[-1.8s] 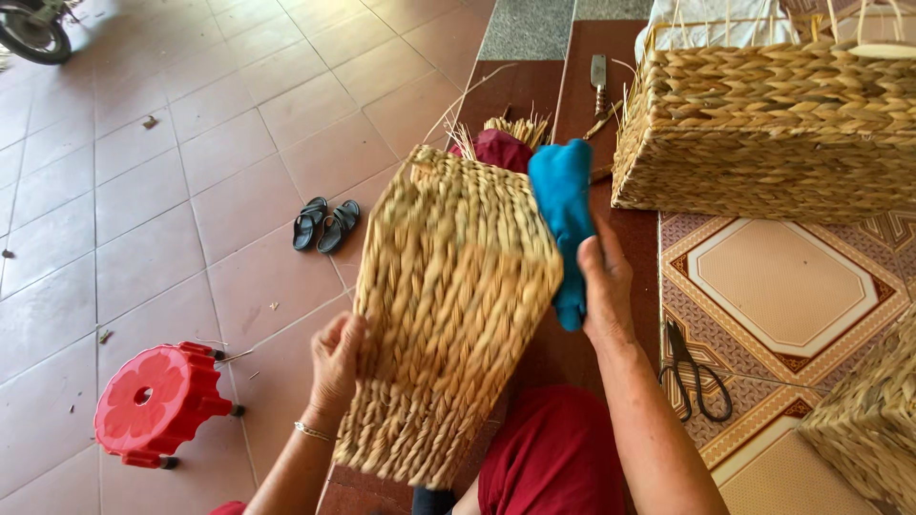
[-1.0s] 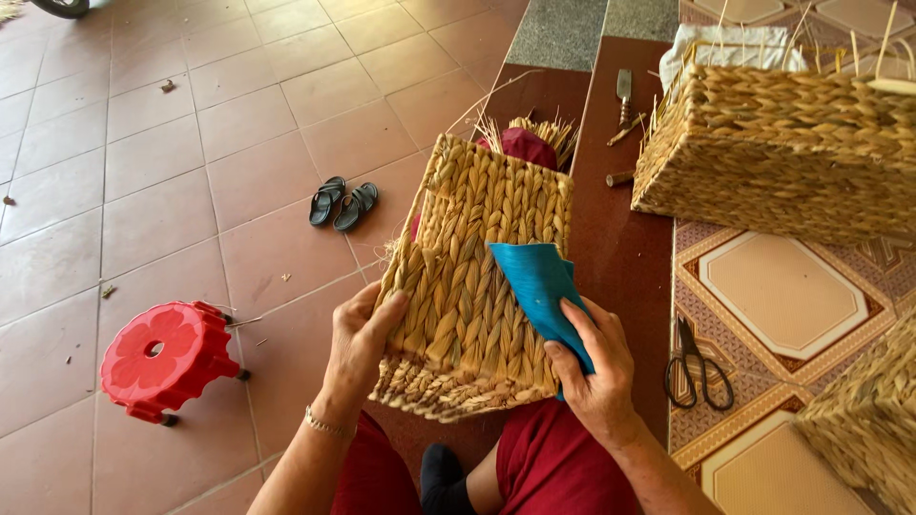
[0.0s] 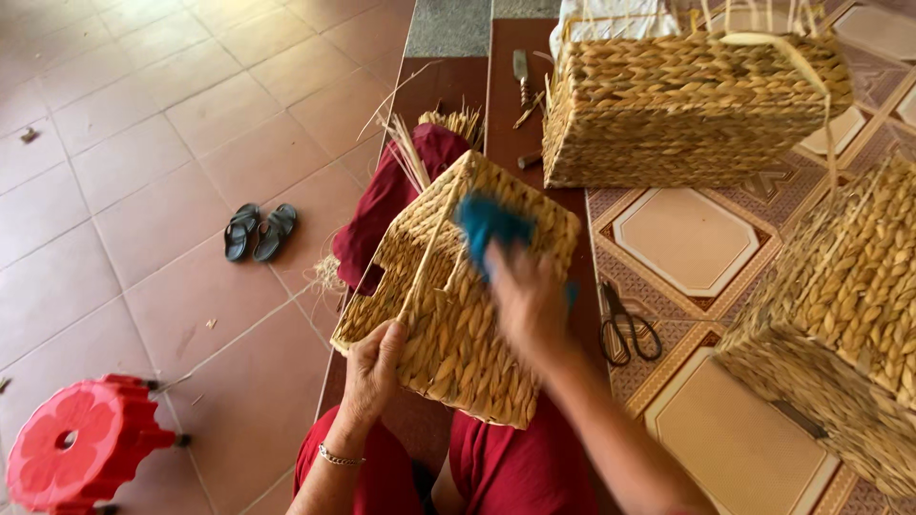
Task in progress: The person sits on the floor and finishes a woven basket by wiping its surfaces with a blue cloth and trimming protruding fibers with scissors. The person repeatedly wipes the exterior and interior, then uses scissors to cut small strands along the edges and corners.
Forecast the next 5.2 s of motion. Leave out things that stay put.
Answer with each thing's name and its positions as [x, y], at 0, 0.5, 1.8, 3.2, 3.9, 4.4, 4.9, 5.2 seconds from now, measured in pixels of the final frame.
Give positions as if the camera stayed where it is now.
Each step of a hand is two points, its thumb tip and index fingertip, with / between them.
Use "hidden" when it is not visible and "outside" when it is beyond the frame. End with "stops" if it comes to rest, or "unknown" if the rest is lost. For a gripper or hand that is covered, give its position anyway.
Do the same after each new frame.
woven basket with handle cutouts: [458, 286] [464, 280] [467, 274] [462, 265] [465, 272] [473, 273] [460, 312] [473, 329]
blue cloth: [494, 232] [540, 167] [491, 326] [450, 340] [466, 375] [486, 337] [563, 253] [608, 316]
left hand: [398, 326]/[414, 329] [417, 323]/[432, 321] [432, 320]/[438, 321] [396, 303]/[428, 341] [419, 314]/[432, 335] [422, 330]/[428, 348] [392, 367]/[401, 384] [408, 396]/[420, 397]
right hand: [501, 274]/[493, 245] [536, 206]/[541, 168] [522, 365]/[507, 333] [480, 385]/[456, 369] [504, 427]/[472, 402] [506, 392]/[495, 365] [556, 295]/[571, 259] [593, 346]/[610, 317]

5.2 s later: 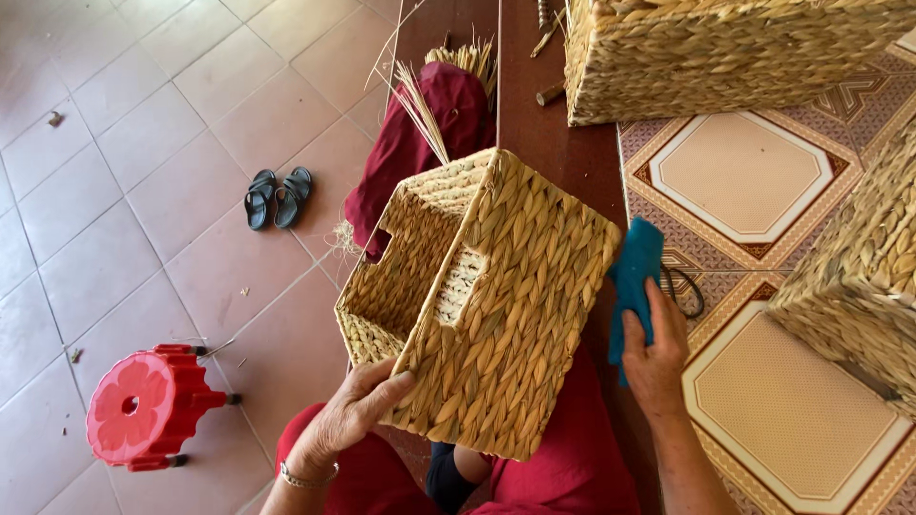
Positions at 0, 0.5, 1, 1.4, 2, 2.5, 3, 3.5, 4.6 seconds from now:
woven basket with handle cutouts: [479, 300] [486, 295] [488, 291] [485, 290] [472, 288] stops
blue cloth: [635, 279] [630, 380] stops
black scissors: [677, 289] [677, 289] [643, 270] [642, 277] [651, 312] [528, 371] [516, 368] [525, 384] [523, 367]
left hand: [408, 378]/[425, 375] [451, 346]/[459, 339] [453, 345]/[460, 333] stops
right hand: [620, 310]/[640, 277] [619, 316]/[624, 312] [621, 258]/[637, 235] [638, 292]/[654, 269] [641, 294]/[652, 279] [537, 403]/[542, 343] [520, 402]/[521, 344] [520, 412]/[535, 351] [521, 393]/[538, 344]

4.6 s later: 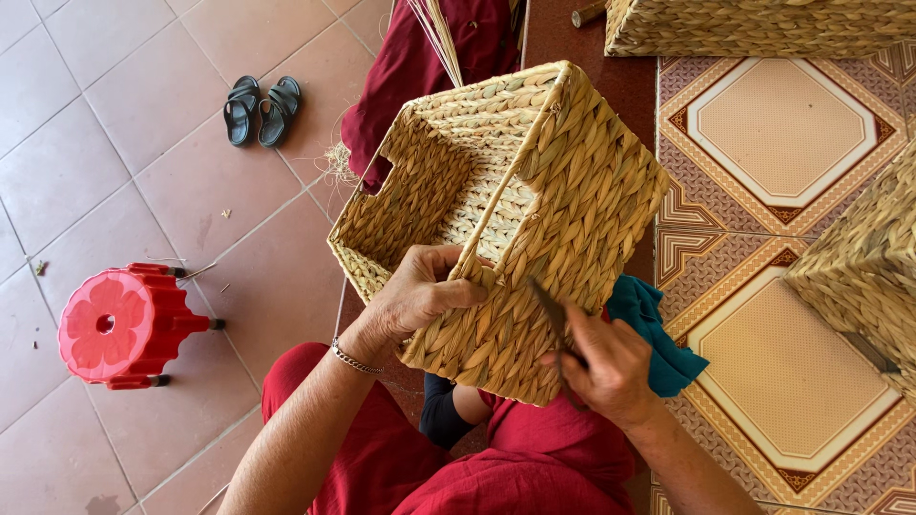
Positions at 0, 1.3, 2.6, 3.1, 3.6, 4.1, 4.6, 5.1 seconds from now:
woven basket with handle cutouts: [501, 226] [503, 231] [506, 239] [506, 242] [514, 245] [503, 244] [496, 243] [510, 236]
black scissors: [558, 320] [586, 255] [719, 314] [725, 316] [721, 272] [643, 180] [628, 169] [693, 223]
left hand: [482, 293]/[493, 277] [507, 280]/[515, 233] [522, 223]/[518, 221] [512, 204]/[514, 208] [517, 131]/[527, 134] [525, 130]/[524, 122] [533, 149]/[519, 155] [511, 189]/[504, 152]
right hand: [543, 344]/[569, 296] [572, 287]/[591, 225] [691, 309]/[721, 289] [700, 311]/[733, 286] [688, 287]/[717, 252] [613, 221]/[630, 169] [600, 211]/[618, 161] [675, 248]/[695, 211]

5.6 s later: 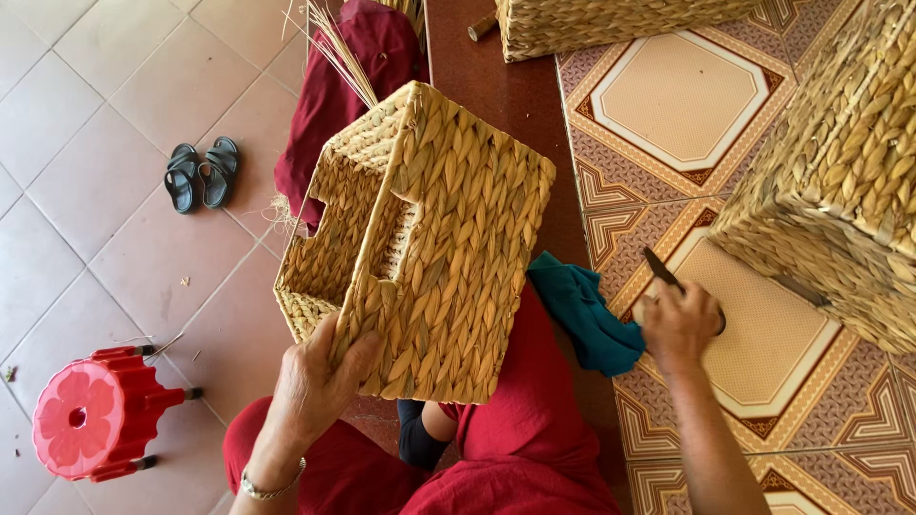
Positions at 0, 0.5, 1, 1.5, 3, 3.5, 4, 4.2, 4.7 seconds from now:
woven basket with handle cutouts: [418, 246] [407, 244] [389, 245] [368, 225] [363, 224] [370, 232] [348, 236] [335, 228] [312, 239]
blue cloth: [587, 315] [602, 279] [442, 256] [438, 315] [412, 319] [440, 168] [469, 145] [414, 215] [397, 139]
left hand: [372, 338]/[365, 336] [378, 324]/[374, 329] [381, 323]/[384, 311] [373, 280]/[375, 292] [342, 279]/[377, 260] [375, 293]/[353, 267] [362, 297]/[367, 305] [356, 287]/[359, 294] [375, 297]/[350, 298]
right hand: [628, 284]/[645, 261] [593, 283]/[610, 246] [488, 276]/[473, 253] [484, 338]/[471, 312] [467, 349]/[447, 324] [470, 215]/[469, 175] [494, 172]/[500, 124] [460, 265]/[457, 225] [449, 161]/[452, 112]

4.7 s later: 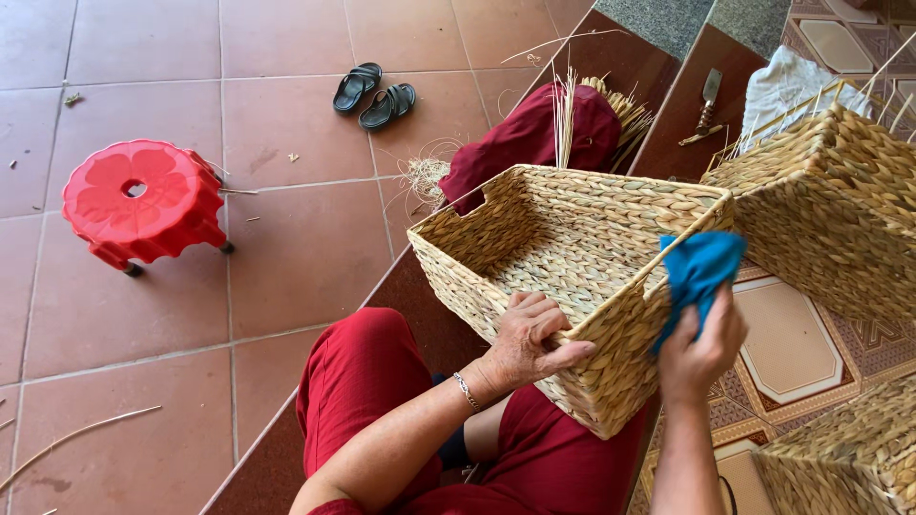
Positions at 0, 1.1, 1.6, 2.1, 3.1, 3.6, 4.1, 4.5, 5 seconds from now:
woven basket with handle cutouts: [570, 279] [587, 296] [598, 316] [609, 321] [599, 319] [573, 310] [534, 315] [568, 311] [462, 300]
blue cloth: [698, 275] [659, 345] [732, 305] [614, 396] [706, 329] [565, 342] [508, 406] [702, 286] [589, 305]
left hand: [590, 355]/[558, 338] [512, 299]/[517, 303] [522, 318]/[527, 315] [543, 311]/[549, 317] [567, 314]/[564, 280] [547, 291]/[545, 268] [456, 266]/[452, 257] [492, 269]/[487, 272] [392, 227]/[397, 214]
right hand: [693, 305]/[724, 280] [626, 386]/[665, 362] [709, 322]/[757, 300] [605, 424]/[634, 399] [676, 350]/[721, 329] [557, 386]/[587, 363] [502, 456]/[502, 426] [702, 309]/[722, 285] [589, 335]/[608, 300]

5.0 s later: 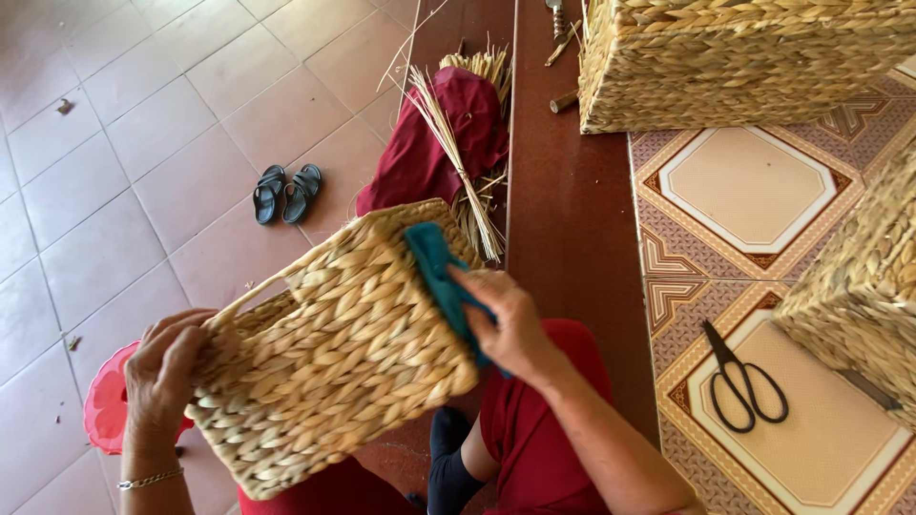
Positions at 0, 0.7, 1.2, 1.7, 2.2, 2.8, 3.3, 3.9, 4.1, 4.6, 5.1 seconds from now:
woven basket with handle cutouts: [332, 343] [298, 349] [340, 307] [402, 304] [402, 301] [399, 273] [399, 291] [403, 293] [401, 294] [407, 294] [410, 290]
blue cloth: [444, 279] [406, 330] [485, 232] [441, 253] [389, 287] [342, 429] [410, 240] [426, 220] [419, 234] [409, 245] [382, 414]
left hand: [203, 326]/[209, 311] [357, 270]/[327, 304] [200, 306]/[210, 341] [294, 393]/[308, 401] [291, 378]/[312, 386] [310, 373]/[332, 379] [323, 371]/[346, 377] [331, 382]/[352, 392] [333, 388]/[351, 394] [349, 412]/[363, 395] [336, 420]/[356, 402]
right hand: [466, 305]/[454, 265] [420, 341]/[412, 303] [485, 247]/[496, 217] [447, 298]/[445, 262] [416, 290]/[399, 280] [386, 440]/[348, 429] [415, 274]/[412, 244] [434, 244]/[430, 214] [424, 271]/[421, 237] [425, 265]/[419, 236] [411, 429]/[384, 402]

